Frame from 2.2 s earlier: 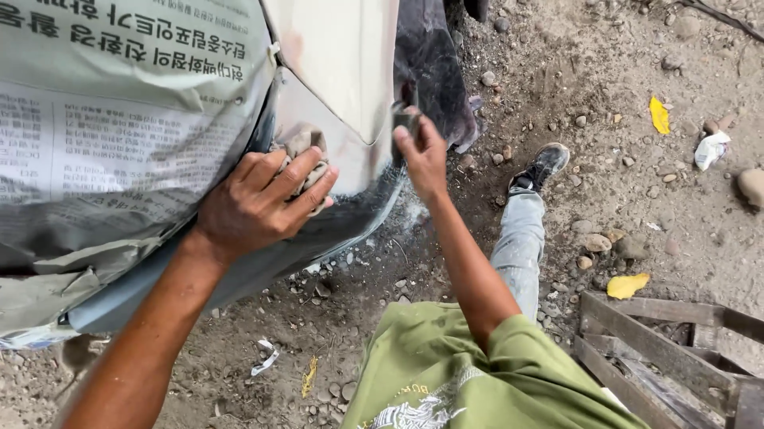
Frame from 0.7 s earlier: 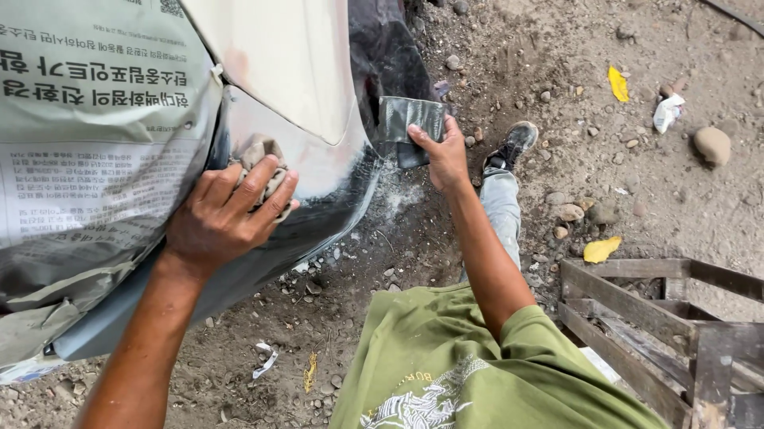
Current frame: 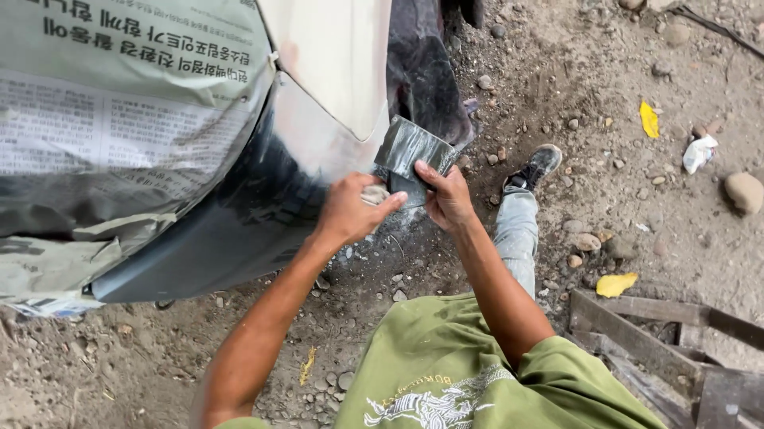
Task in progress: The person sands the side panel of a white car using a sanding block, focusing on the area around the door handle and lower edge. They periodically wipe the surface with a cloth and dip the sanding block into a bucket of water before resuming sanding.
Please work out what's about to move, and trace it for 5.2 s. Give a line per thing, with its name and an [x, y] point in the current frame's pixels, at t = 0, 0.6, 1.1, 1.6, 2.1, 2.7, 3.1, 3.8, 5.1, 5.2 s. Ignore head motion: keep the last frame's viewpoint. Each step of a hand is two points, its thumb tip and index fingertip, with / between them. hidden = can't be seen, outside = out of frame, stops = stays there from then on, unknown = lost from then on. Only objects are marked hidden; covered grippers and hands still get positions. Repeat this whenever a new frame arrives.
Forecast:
crumpled beige cloth: [374, 194] [282, 162] [288, 155] stops
dark gray sandpaper sheet: [414, 150] [358, 146] [368, 116] [374, 100] [371, 135] [368, 115] [426, 121] [378, 125] [402, 129] [402, 128]
black textured rubber sanding block: [408, 189] [334, 180] [338, 175] [339, 177] [344, 178] [344, 178] [346, 180] [353, 171] [345, 174] [345, 173]
left hand: [403, 203]/[376, 187] [300, 185]/[305, 166] [305, 180]/[314, 159] [306, 182]/[313, 159] [310, 177]/[317, 156] [310, 183]/[317, 160] [312, 184]/[316, 161] [317, 177]/[318, 155] [312, 185]/[312, 162] [313, 184]/[312, 160]
right hand: [423, 163]/[421, 156] [356, 152]/[366, 121] [364, 134]/[378, 105] [381, 121]/[379, 126] [363, 147]/[377, 120] [366, 137]/[371, 119] [424, 137]/[436, 133] [358, 149]/[386, 108] [406, 147]/[412, 141] [413, 142]/[415, 130]

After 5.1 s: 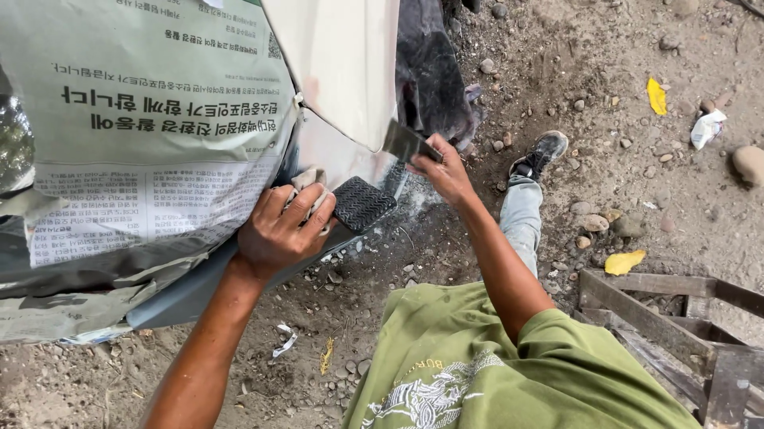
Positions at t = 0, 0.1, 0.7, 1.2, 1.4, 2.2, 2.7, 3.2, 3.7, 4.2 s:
crumpled beige cloth: [312, 191] [312, 190] [316, 187] [319, 188] [317, 185] [332, 80] [336, 82] [314, 225] [310, 230] [304, 222]
dark gray sandpaper sheet: [409, 143] [409, 143] [387, 138] [385, 137] [379, 139] [372, 173] [378, 152] [385, 131] [383, 120] [381, 142]
black textured rubber sanding block: [362, 204] [362, 203] [369, 205] [372, 208] [369, 203] [394, 86] [408, 81] [367, 241] [358, 246] [354, 236]
left hand: [330, 216]/[330, 196] [331, 215]/[330, 194] [335, 215]/[337, 194] [338, 217]/[339, 196] [335, 214]/[337, 193] [364, 94]/[352, 95] [373, 90]/[365, 95] [332, 239]/[328, 229] [322, 236]/[321, 232] [320, 235]/[320, 226]
right hand: [414, 161]/[420, 155] [421, 155]/[423, 143] [377, 159]/[388, 122] [380, 155]/[387, 119] [379, 157]/[389, 122] [377, 168]/[378, 130] [379, 155]/[370, 134] [392, 151]/[393, 112] [387, 151]/[385, 111] [392, 141]/[386, 104]

